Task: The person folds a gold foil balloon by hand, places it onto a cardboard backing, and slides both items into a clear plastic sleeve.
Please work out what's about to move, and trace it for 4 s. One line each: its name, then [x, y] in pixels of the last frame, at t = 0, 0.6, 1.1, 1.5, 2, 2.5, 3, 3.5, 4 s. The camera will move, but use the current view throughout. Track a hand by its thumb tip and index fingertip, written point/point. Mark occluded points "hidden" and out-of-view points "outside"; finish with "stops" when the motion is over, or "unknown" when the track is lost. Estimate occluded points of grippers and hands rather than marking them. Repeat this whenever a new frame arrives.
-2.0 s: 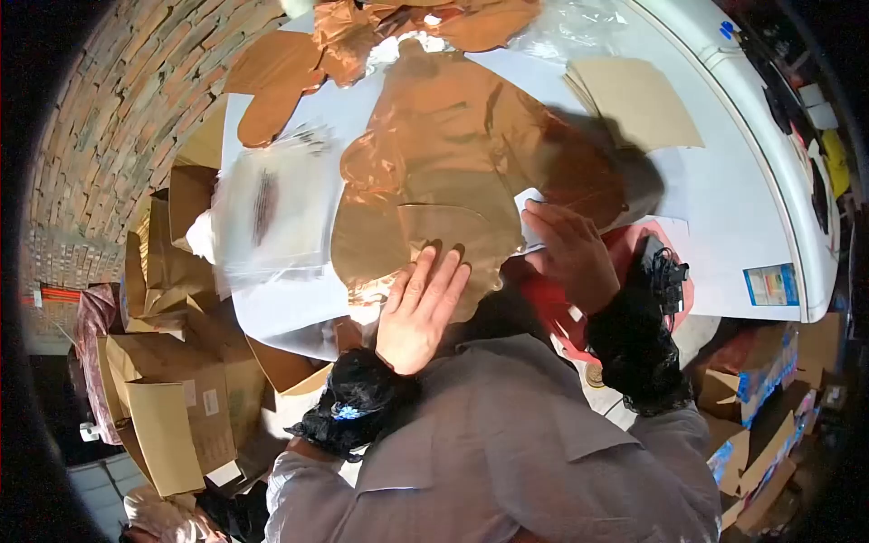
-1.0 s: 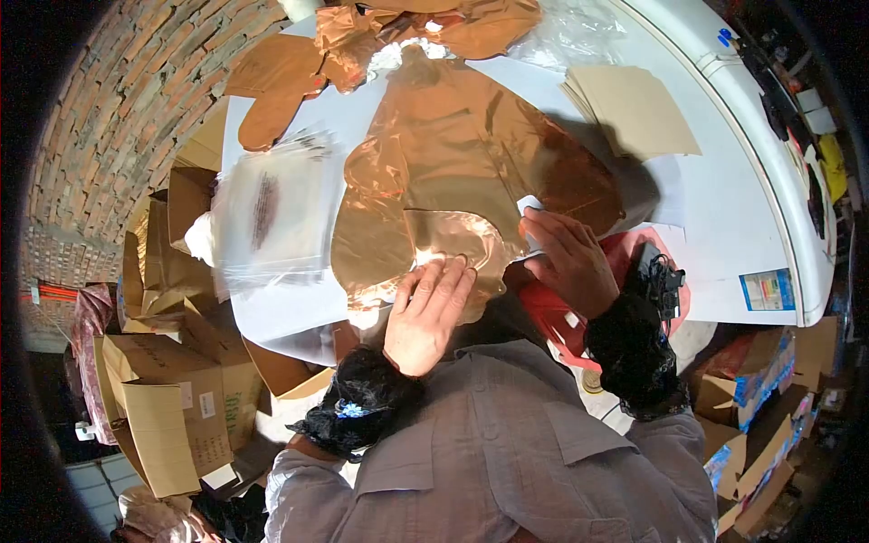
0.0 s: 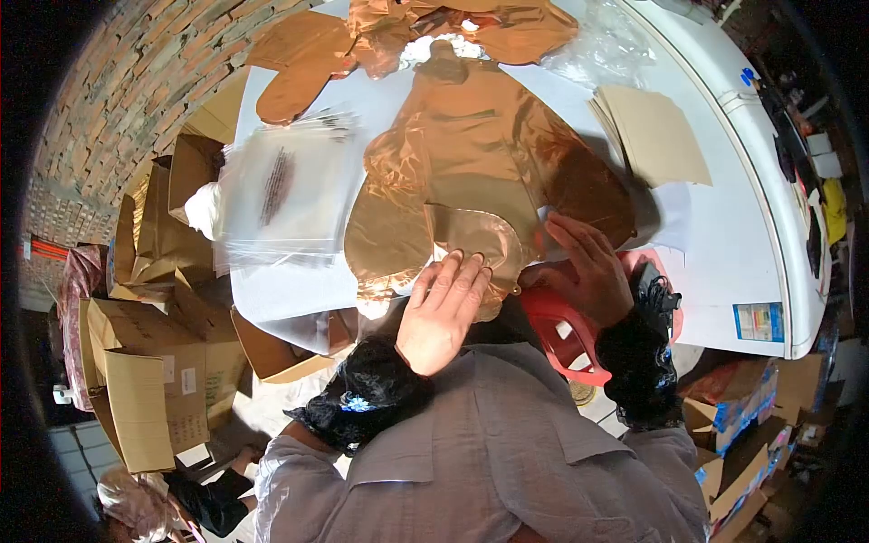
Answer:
left hand: [466, 307]/[484, 268] [475, 305]/[489, 266] [473, 307]/[488, 266] [474, 307]/[489, 266] [479, 303]/[492, 264] [481, 307]/[491, 264] [469, 333]/[482, 270] [362, 276]/[340, 264] [395, 239]/[380, 228]
right hand: [546, 275]/[552, 223] [545, 273]/[551, 224] [571, 225]/[571, 194] [531, 187]/[520, 172] [557, 175]/[550, 162] [515, 193]/[505, 172] [484, 208]/[478, 186] stops

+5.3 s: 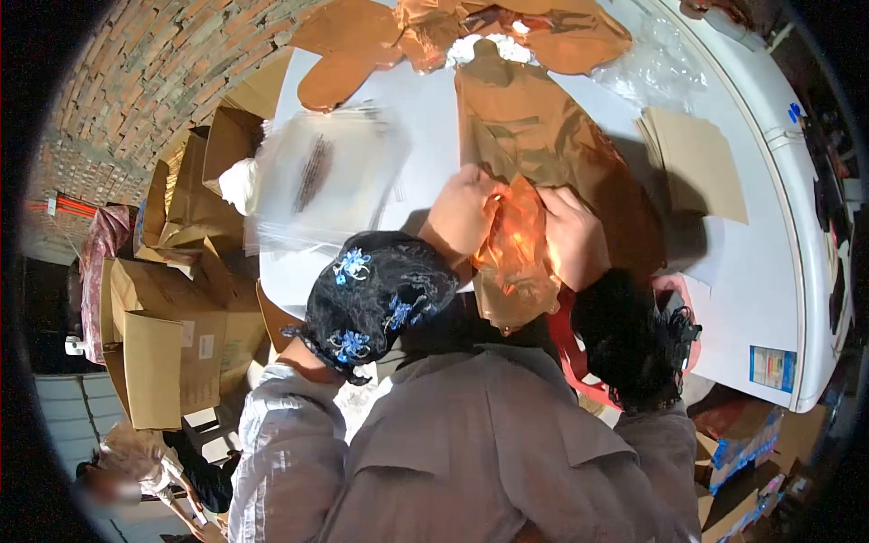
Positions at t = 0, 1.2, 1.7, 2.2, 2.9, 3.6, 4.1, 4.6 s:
gold foil balloon: [527, 176] [535, 178] [536, 178] [531, 172] [554, 194] [526, 196] [518, 194] [515, 196]
left hand: [490, 206]/[504, 192] [504, 198]/[511, 163] [502, 191]/[506, 156] [479, 153]/[470, 116] [506, 230]/[522, 195] [505, 232]/[518, 200] [493, 224]/[499, 178] [481, 184]/[485, 143]
right hand: [536, 228]/[529, 207] [566, 216]/[555, 195] [519, 273]/[519, 235] [517, 276]/[519, 233] [647, 264]/[668, 262] [560, 250]/[570, 236] [518, 289]/[525, 276] [513, 288]/[518, 268]

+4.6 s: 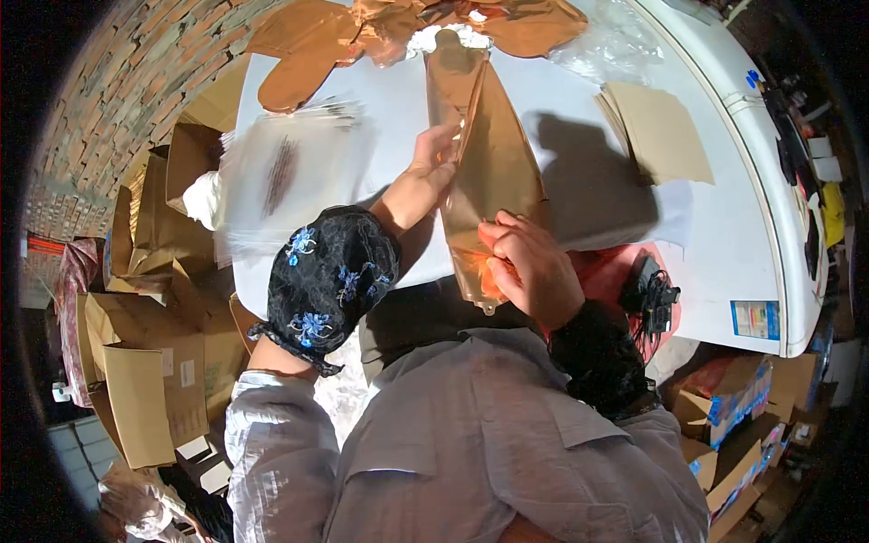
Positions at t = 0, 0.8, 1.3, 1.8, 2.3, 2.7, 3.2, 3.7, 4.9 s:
gold foil balloon: [486, 174] [487, 166] [491, 164] [492, 163] [497, 164] [500, 161] [507, 156] [503, 161] [486, 160]
left hand: [451, 167]/[452, 126] [456, 170]/[458, 131] [459, 171]/[460, 133] [459, 177]/[470, 144] [473, 193]/[479, 155] [476, 194]/[480, 157] [478, 195]/[482, 158] [479, 195]/[484, 159] [457, 189]/[459, 133]
right hand: [494, 264]/[497, 243] [491, 273]/[495, 224] [544, 249]/[585, 169] [523, 281]/[522, 215] [568, 218]/[564, 199] [609, 197]/[596, 187] [613, 220]/[628, 197] [594, 208]/[615, 176] [481, 221]/[478, 184]

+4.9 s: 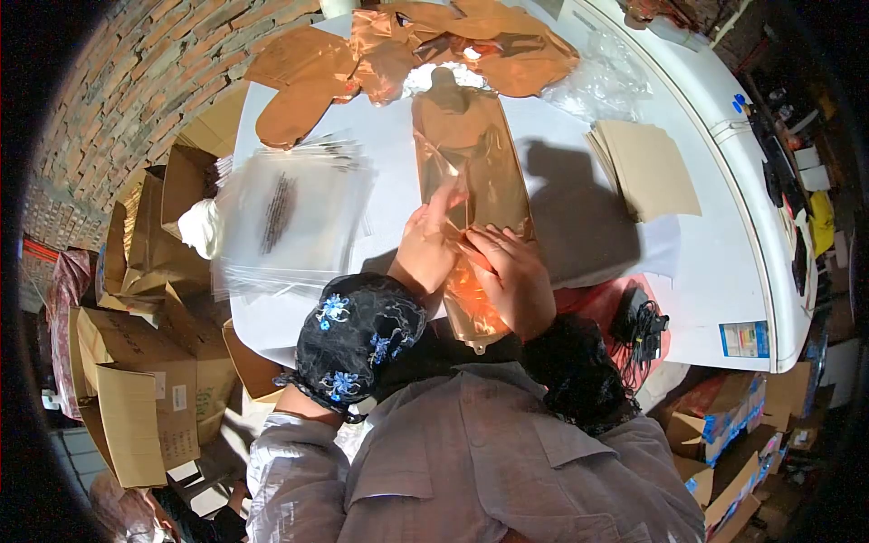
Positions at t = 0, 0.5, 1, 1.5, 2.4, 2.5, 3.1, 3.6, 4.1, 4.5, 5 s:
gold foil balloon: [481, 206] [479, 207] [476, 207] [476, 207] [481, 206] [482, 204] [500, 202] [501, 194] [498, 191] stops
left hand: [451, 233]/[454, 178] [443, 215]/[445, 164] [444, 222]/[456, 172] [439, 231]/[461, 199] [456, 228]/[461, 193] [458, 230]/[462, 196] stops
right hand: [475, 266]/[473, 231] [469, 283]/[467, 242] [448, 300]/[464, 246] [461, 300]/[471, 255] [500, 283]/[517, 223] [499, 302]/[515, 235] [620, 235]/[622, 224] [532, 214]/[540, 187] [507, 181]/[517, 161] [492, 155]/[501, 170] [485, 153]/[490, 142]

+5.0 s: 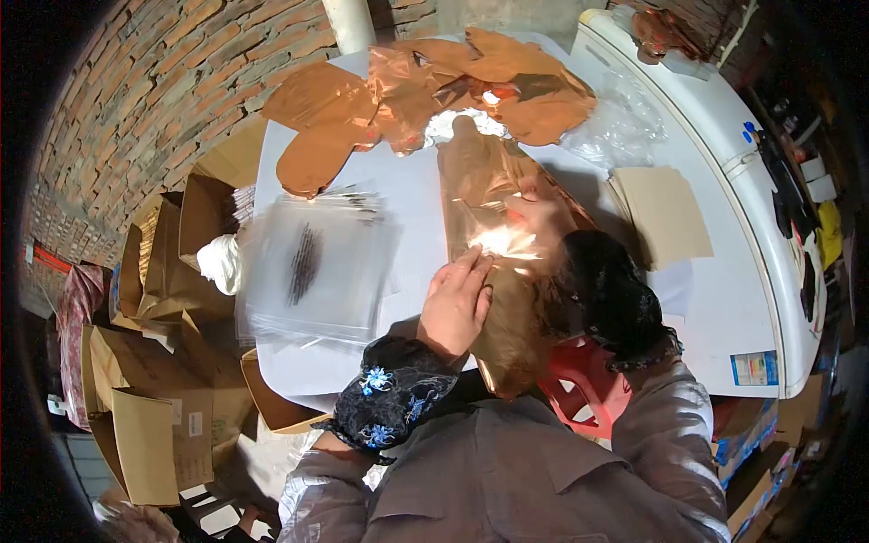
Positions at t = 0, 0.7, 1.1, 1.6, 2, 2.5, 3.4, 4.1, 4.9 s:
gold foil balloon: [516, 247] [518, 249] [518, 248] [518, 249] [517, 254] [519, 257] [523, 264] [522, 259] [533, 269]
left hand: [486, 291]/[488, 259] [489, 294]/[497, 267] [490, 294]/[499, 265] [490, 294]/[499, 264] [488, 294]/[499, 264] [487, 297]/[501, 271] [489, 293]/[497, 262] [494, 290]/[501, 258] [493, 291]/[505, 264]
right hand: [506, 205]/[511, 193] [521, 202]/[525, 190] [524, 202]/[529, 199] [524, 203]/[535, 180] [520, 218]/[516, 194] [516, 233]/[508, 214] [517, 236]/[510, 218] [518, 233]/[510, 213] [522, 341]/[518, 324]

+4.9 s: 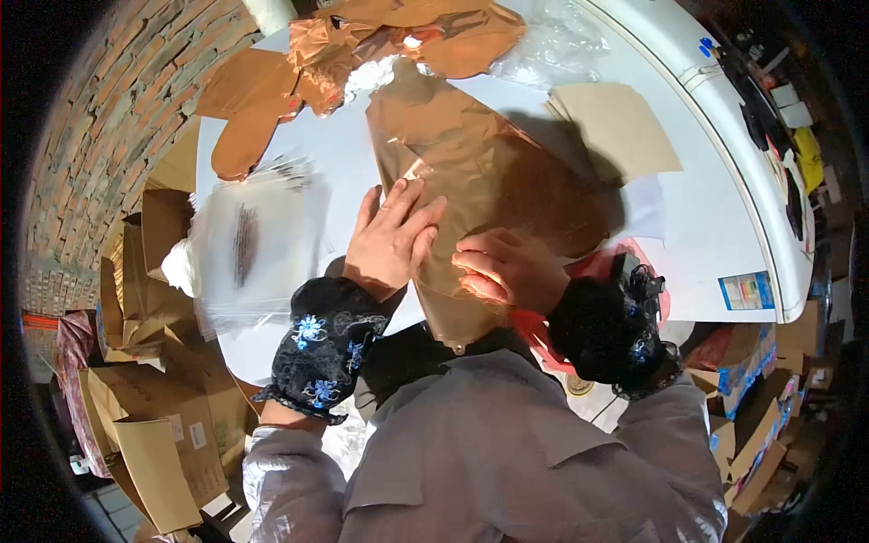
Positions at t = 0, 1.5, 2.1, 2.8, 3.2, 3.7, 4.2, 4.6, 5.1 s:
gold foil balloon: [468, 201] [451, 203] [440, 206] [441, 208] [444, 208] [444, 203] stops
left hand: [430, 233]/[438, 201] [443, 221]/[438, 179] [430, 197]/[428, 157] [416, 198]/[431, 159] [413, 201]/[433, 166] [415, 207]/[431, 186] [420, 209]/[432, 185] [419, 211]/[431, 187] [396, 184]/[408, 160]
right hand: [471, 282]/[461, 264] [489, 242]/[495, 229] [449, 277]/[449, 262] [435, 309]/[434, 284] [431, 310]/[424, 265] [429, 313]/[419, 269] [437, 314]/[421, 271] [463, 261]/[446, 229] [459, 264]/[445, 229]

